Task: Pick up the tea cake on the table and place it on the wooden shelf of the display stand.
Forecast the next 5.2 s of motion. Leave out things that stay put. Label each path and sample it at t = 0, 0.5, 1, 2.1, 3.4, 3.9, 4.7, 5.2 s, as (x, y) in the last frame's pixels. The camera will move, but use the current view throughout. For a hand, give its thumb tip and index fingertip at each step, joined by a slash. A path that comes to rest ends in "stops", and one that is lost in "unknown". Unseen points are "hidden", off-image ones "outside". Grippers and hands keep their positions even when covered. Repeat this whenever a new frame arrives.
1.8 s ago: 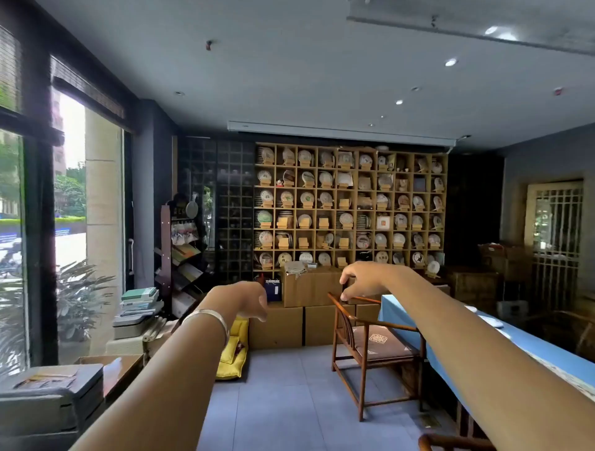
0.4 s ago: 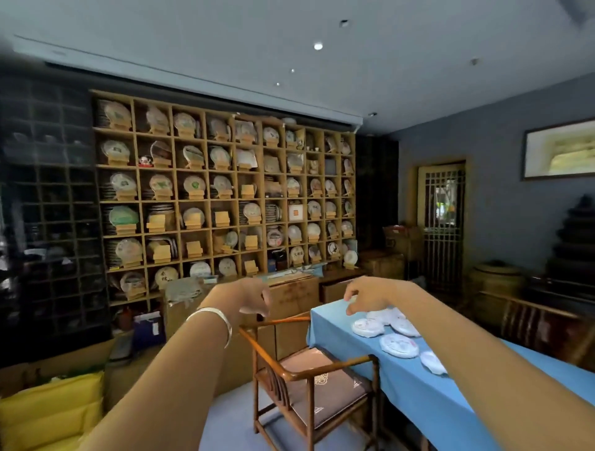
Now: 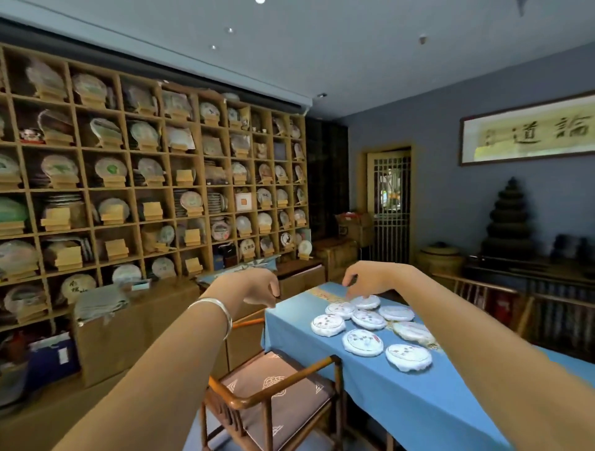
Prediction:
white tea cake with red label: (408, 357) (408, 357) (408, 357) (408, 357) (397, 322) (372, 293) (367, 279) (348, 273)
left hand: (275, 304)/(279, 296) (326, 267)/(328, 263) (361, 249)/(363, 247) (392, 332)/(391, 334) (393, 320)/(385, 314) (369, 295)/(360, 289) (362, 279)/(344, 276) (344, 277)/(329, 271)
right hand: (346, 294)/(352, 289) (373, 265)/(373, 261) (394, 252)/(397, 250) (425, 342)/(430, 342) (407, 319)/(409, 318) (379, 291)/(392, 294) (377, 277)/(378, 278) (359, 269)/(355, 270)

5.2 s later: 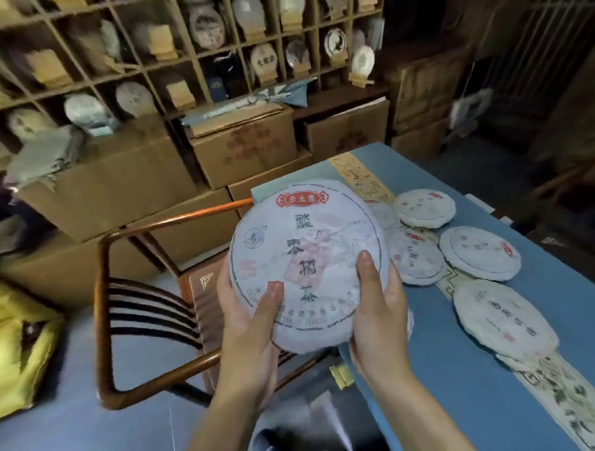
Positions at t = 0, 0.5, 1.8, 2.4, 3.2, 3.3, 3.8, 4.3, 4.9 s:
white tea cake with red label: (309, 265) outside outside outside outside outside outside outside outside
left hand: (286, 283)/(247, 243) outside outside outside outside outside outside outside outside
right hand: (360, 253)/(360, 233) outside outside outside outside outside outside outside outside

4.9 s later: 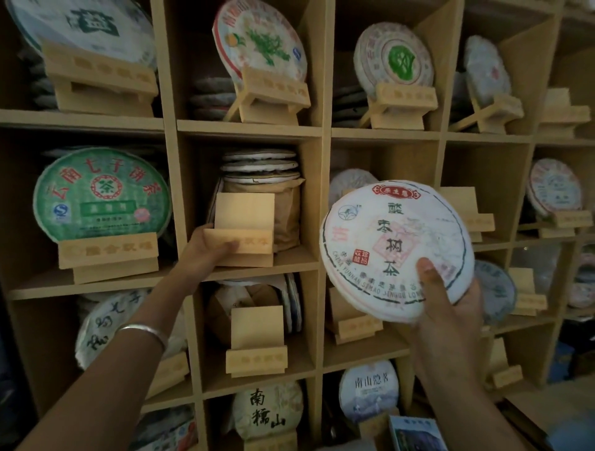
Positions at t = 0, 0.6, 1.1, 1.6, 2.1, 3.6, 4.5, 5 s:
white tea cake with red label: (396, 251) (421, 239) (415, 227) (438, 235) (411, 256) (360, 251) (264, 193) (253, 193)
small wooden display stand: (242, 230) (260, 244) (354, 316) (402, 347) (396, 352) (366, 333) (270, 255) (257, 247)
left hand: (238, 241)/(212, 223) (264, 270)/(231, 236) (353, 339)/(318, 273) (392, 370)/(361, 294) (392, 374)/(356, 293) (360, 342)/(318, 284) (270, 257)/(242, 226) (256, 244)/(233, 223)
right hand: (421, 263)/(445, 245) (450, 252)/(470, 228) (454, 238)/(465, 206) (472, 250)/(502, 209) (444, 263)/(464, 209) (405, 267)/(411, 244) (290, 255)/(296, 234) (274, 248)/(282, 230)

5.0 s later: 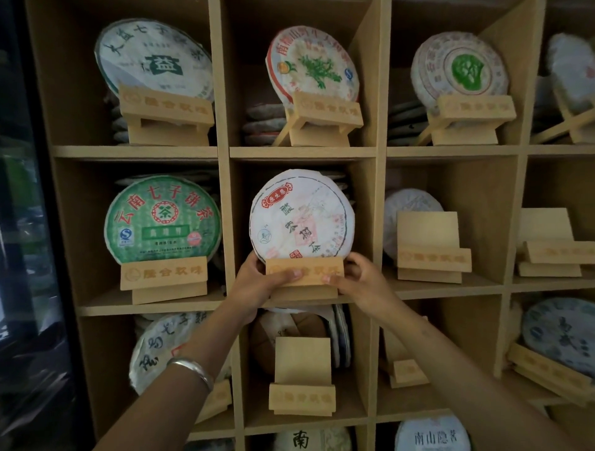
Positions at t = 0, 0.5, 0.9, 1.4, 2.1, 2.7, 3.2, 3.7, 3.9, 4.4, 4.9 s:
white tea cake with red label: (301, 219) (294, 218) (291, 219) (289, 219) (280, 221) hidden hidden hidden hidden hidden hidden
small wooden display stand: (305, 276) (292, 273) (287, 272) (285, 273) (278, 276) hidden hidden hidden hidden hidden hidden
left hand: (303, 273)/(280, 248) (290, 269)/(274, 249) (284, 267)/(260, 253) (261, 295)/(253, 280) (503, 404)/(499, 398) unknown
right hand: (323, 277)/(331, 258) (307, 274)/(321, 254) (301, 274)/(318, 255) (311, 282)/(324, 265) outside unknown

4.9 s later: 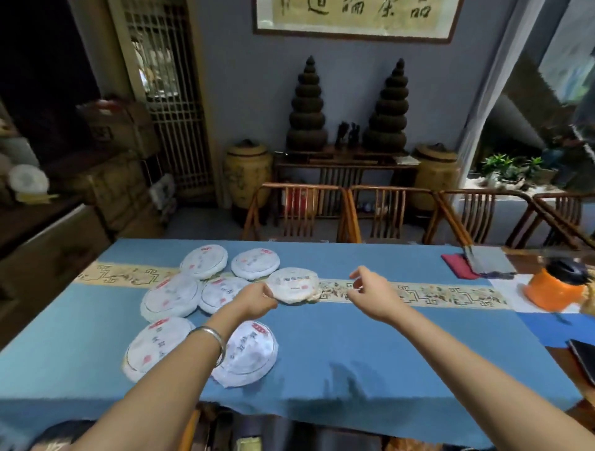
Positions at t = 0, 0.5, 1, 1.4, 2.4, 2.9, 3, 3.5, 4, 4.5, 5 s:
cream tea cake with black calligraphy: (294, 285) (294, 285) (294, 283) (293, 288) (296, 286) (288, 254) (282, 249) (233, 235) (131, 298) hidden hidden
left hand: (274, 304)/(271, 300) (260, 251)/(259, 250) (284, 269)/(284, 265) (300, 268)/(289, 269) (292, 269)/(283, 265) (279, 242)/(275, 238) (272, 238)/(267, 235) (223, 235)/(207, 233) (130, 313)/(90, 308) unknown
right hand: (349, 289)/(352, 276) (322, 275)/(324, 269) (309, 292)/(311, 293) (302, 284)/(308, 286) (306, 280)/(310, 277) (301, 239)/(300, 242) (295, 230)/(294, 234) (275, 223)/(271, 210) (181, 254)/(163, 225) unknown

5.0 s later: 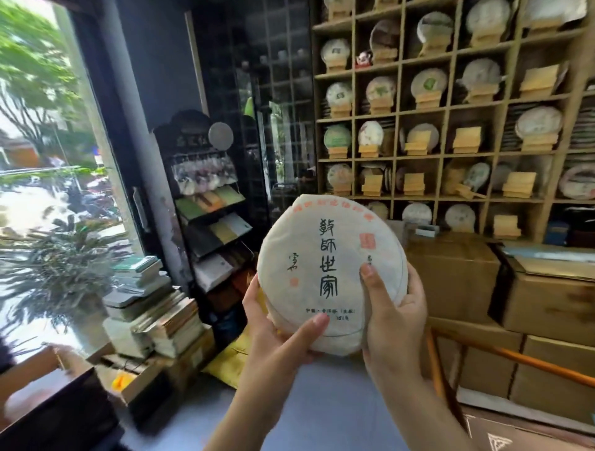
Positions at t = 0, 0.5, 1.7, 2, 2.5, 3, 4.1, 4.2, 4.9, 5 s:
cream tea cake with black calligraphy: (332, 273) (310, 208) (345, 173) (352, 169) (368, 160) (368, 159) (387, 164) stops
left hand: (331, 331)/(269, 267) (306, 222)/(271, 202) (326, 160)/(325, 150) (345, 168)/(342, 153) (364, 167)/(353, 153) (366, 165)/(357, 154) (367, 179)/(366, 173) (367, 183)/(365, 177) (370, 190)/(365, 185) (370, 190)/(365, 186)
right hand: (365, 265)/(385, 249) (330, 208)/(341, 199) (344, 180)/(369, 165) (352, 176)/(376, 163) (368, 166)/(388, 154) (377, 159)/(386, 152) (387, 166)/(401, 158) (388, 166)/(402, 157) stops

